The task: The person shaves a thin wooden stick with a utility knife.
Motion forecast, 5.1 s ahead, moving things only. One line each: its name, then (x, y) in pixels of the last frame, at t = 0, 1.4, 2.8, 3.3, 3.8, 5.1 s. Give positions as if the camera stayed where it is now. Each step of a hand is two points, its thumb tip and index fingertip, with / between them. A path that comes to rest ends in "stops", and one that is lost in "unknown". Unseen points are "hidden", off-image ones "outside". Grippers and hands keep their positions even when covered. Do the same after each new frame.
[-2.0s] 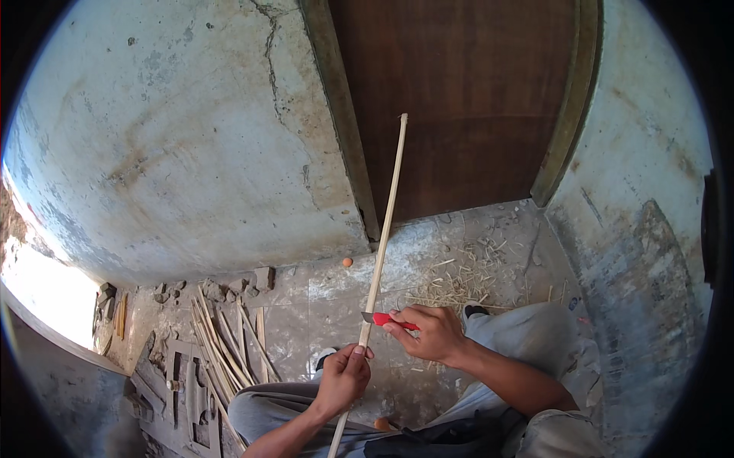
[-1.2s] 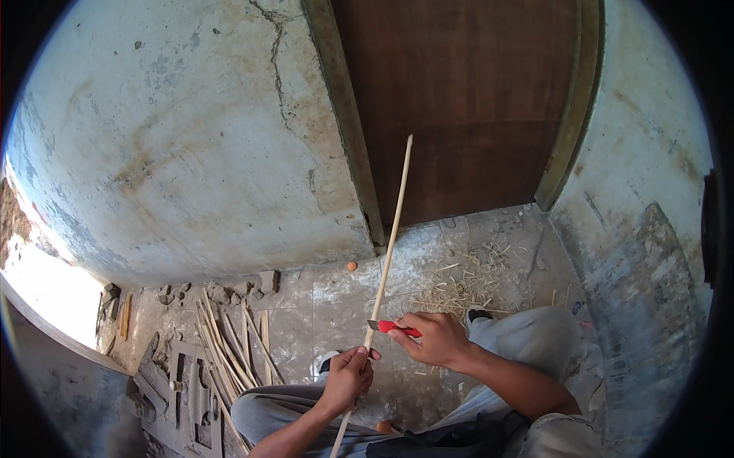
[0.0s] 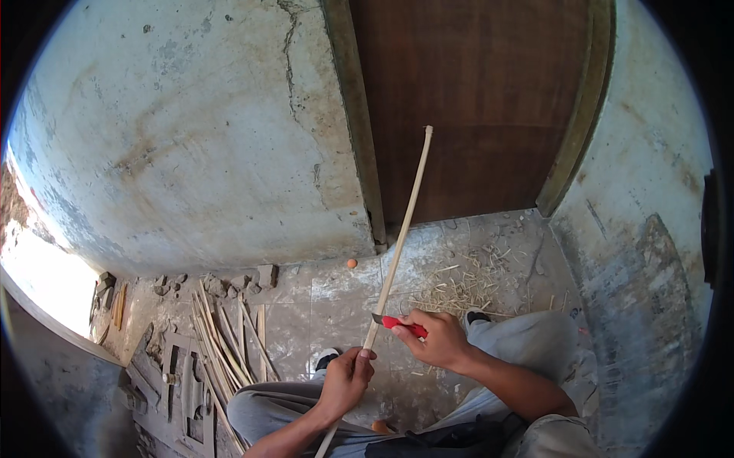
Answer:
long thin wooden stick: (385, 291) (432, 294) (389, 286) (390, 286) (386, 281) (365, 272)
red utility knife: (399, 325) (488, 233) (399, 323) (396, 330) (396, 332) (460, 254)
left hand: (369, 353)/(375, 360) (382, 383)/(383, 376) (368, 361)/(369, 351) (367, 360)/(369, 352) (367, 360)/(372, 350) (310, 355)/(304, 344)
right hand: (398, 330)/(408, 325) (483, 234)/(487, 239) (397, 329)/(408, 321) (394, 338)/(404, 329) (392, 340)/(402, 331) (445, 267)/(456, 237)

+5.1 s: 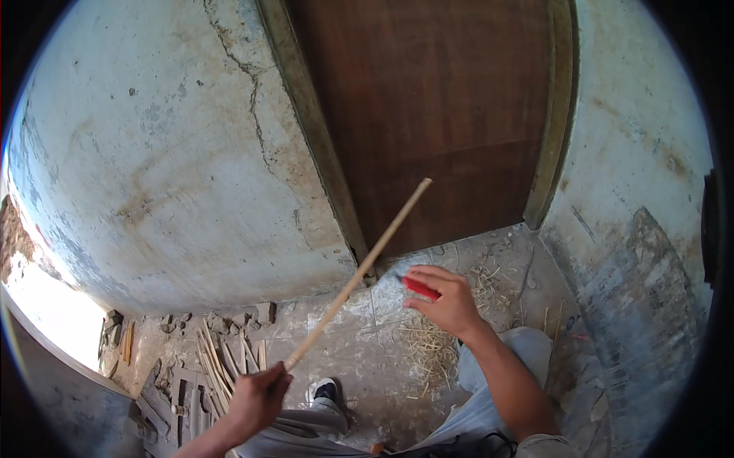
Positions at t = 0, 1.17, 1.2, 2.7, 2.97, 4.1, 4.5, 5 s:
long thin wooden stick: (334, 309) (440, 156) (443, 157) (371, 320) (366, 323) (372, 320) (383, 323) (380, 320)
red utility knife: (419, 287) (414, 287) (416, 287) (379, 350) (375, 355) (382, 336) (405, 301) (408, 289)
left hand: (289, 382)/(284, 373) (384, 336)/(376, 324) (384, 335)/(378, 324) (353, 362)/(361, 371) (352, 365)/(360, 375) (352, 375)/(361, 388) (356, 383)/(363, 396) (353, 378)/(357, 390)
right hand: (405, 300)/(414, 272) (392, 290)/(390, 286) (393, 290)/(391, 284) (378, 355)/(382, 343) (373, 360)/(377, 348) (380, 341)/(388, 329) (401, 302)/(409, 297) (404, 292)/(413, 286)

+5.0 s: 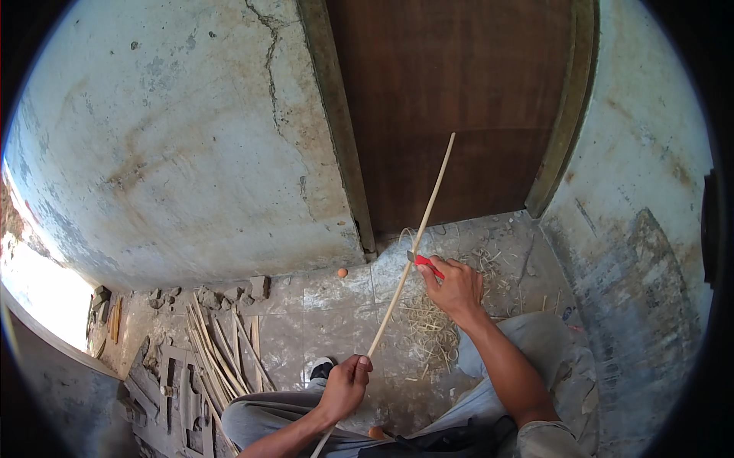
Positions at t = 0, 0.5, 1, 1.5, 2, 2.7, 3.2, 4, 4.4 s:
long thin wooden stick: (396, 297) (410, 303) (412, 304) (415, 306) (410, 306) (390, 301) (401, 299) (417, 284) (414, 283)
red utility knife: (427, 264) (449, 251) (444, 258) (446, 260) (483, 259) (412, 302) (426, 308) (439, 285) (426, 292)
left hand: (366, 359)/(370, 372) (371, 370)/(378, 385) (374, 370)/(381, 385) (374, 371)/(380, 387) (372, 370)/(378, 384) (367, 360)/(376, 374) (375, 364)/(386, 372) stops
right hand: (424, 267)/(432, 261) (449, 252)/(449, 255) (429, 267)/(437, 261) (433, 266)/(439, 269) (474, 240)/(471, 248) (408, 308)/(409, 297) (401, 310)/(400, 311) (414, 293)/(415, 291) (420, 295)/(422, 286)

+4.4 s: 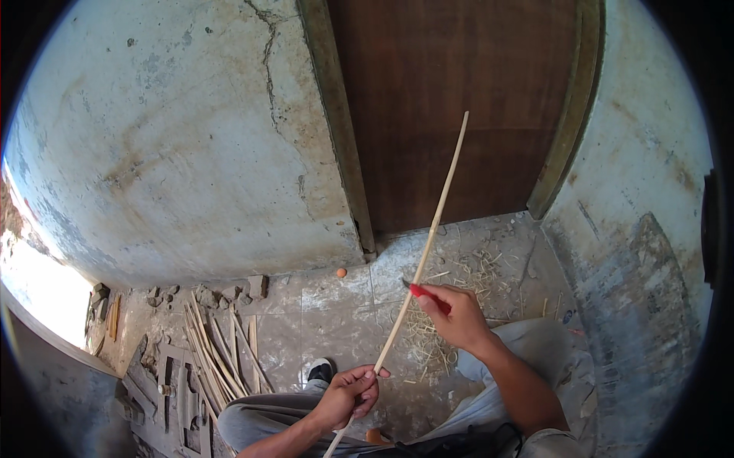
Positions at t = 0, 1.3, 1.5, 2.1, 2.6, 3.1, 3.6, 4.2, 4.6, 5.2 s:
long thin wooden stick: (413, 286) (395, 263) (395, 264) (387, 278) (383, 282) (384, 284) (390, 288) (398, 284) (419, 285) (420, 282)
red utility knife: (425, 297) (399, 332) (399, 332) (393, 332) (388, 344) (388, 346) (401, 321) (412, 296) (450, 259) (495, 264)
left hand: (371, 372)/(387, 375) (366, 369)/(377, 364) (367, 368)/(377, 360) (361, 365)/(376, 363) (362, 362)/(376, 360) (364, 363)/(378, 363) (365, 369)/(379, 371) (367, 373)/(380, 375) (371, 383)/(385, 383) (371, 381)/(385, 380)
right hand: (419, 300)/(422, 291) (398, 342)/(401, 326) (398, 341)/(401, 325) (394, 342)/(398, 326) (389, 352)/(395, 338) (389, 354)/(396, 340) (400, 327)/(409, 314) (412, 303)/(421, 291) (450, 260)/(458, 254) (492, 235)/(478, 245)

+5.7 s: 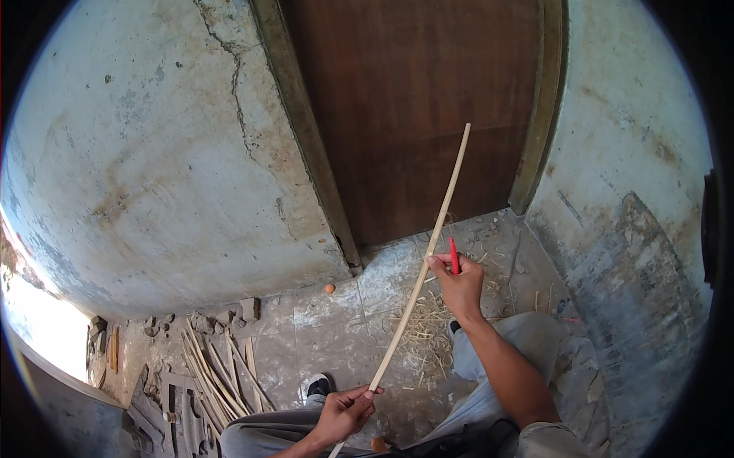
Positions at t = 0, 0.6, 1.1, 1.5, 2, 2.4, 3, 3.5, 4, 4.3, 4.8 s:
long thin wooden stick: (416, 292) (421, 297) (429, 297) (420, 297) (420, 299) (421, 304) (363, 291) (347, 318) (360, 335) (361, 321) (366, 299)
red utility knife: (454, 258) (454, 274) (463, 273) (467, 265) (461, 266) (462, 268) (456, 254) (418, 287) (402, 281) (405, 275) (389, 251)
left hand: (370, 394)/(382, 391) (368, 393)/(385, 397) (374, 398)/(378, 388) (369, 401)/(376, 393) (369, 400)/(378, 397) (369, 402)/(380, 400) (321, 404)/(330, 401) outside outside outside/(309, 437) (379, 315)/(379, 318)
right hand: (431, 260)/(435, 261) (443, 256)/(440, 265) (452, 255)/(450, 262) (451, 249)/(447, 257) (456, 247)/(447, 260) (454, 248)/(452, 260) (435, 265)/(443, 272) (396, 276)/(390, 280) (371, 283)/(375, 287) (374, 277)/(379, 280) (375, 263)/(381, 260)

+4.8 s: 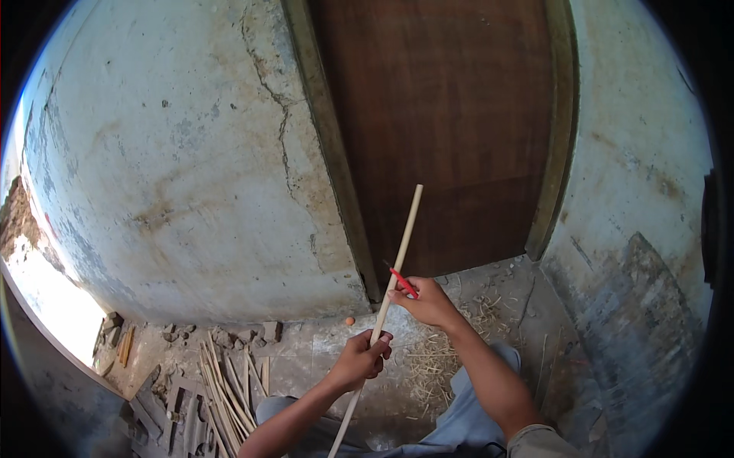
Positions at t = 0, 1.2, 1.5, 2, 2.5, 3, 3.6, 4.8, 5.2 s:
long thin wooden stick: (380, 323) (362, 335) (364, 329) (368, 329) (366, 331) (362, 334) (359, 340) (375, 338) (382, 345)
red utility knife: (404, 284) (389, 323) (390, 323) (391, 321) (382, 329) (380, 329) (373, 344) (413, 284) (470, 252)
left hand: (389, 337)/(389, 340) (362, 339)/(368, 332) (362, 333)/(368, 335) (360, 335)/(372, 332) (360, 337)/(370, 339) (358, 342)/(370, 340) (352, 351)/(362, 357) (360, 362)/(373, 363) (362, 373)/(375, 371)
right hand: (391, 293)/(396, 292) (386, 328)/(391, 315) (388, 328)/(394, 320) (388, 325)/(391, 313) (380, 334)/(382, 324) (377, 334)/(378, 328) (371, 350)/(382, 345) (410, 286)/(418, 287) (465, 254)/(474, 257)

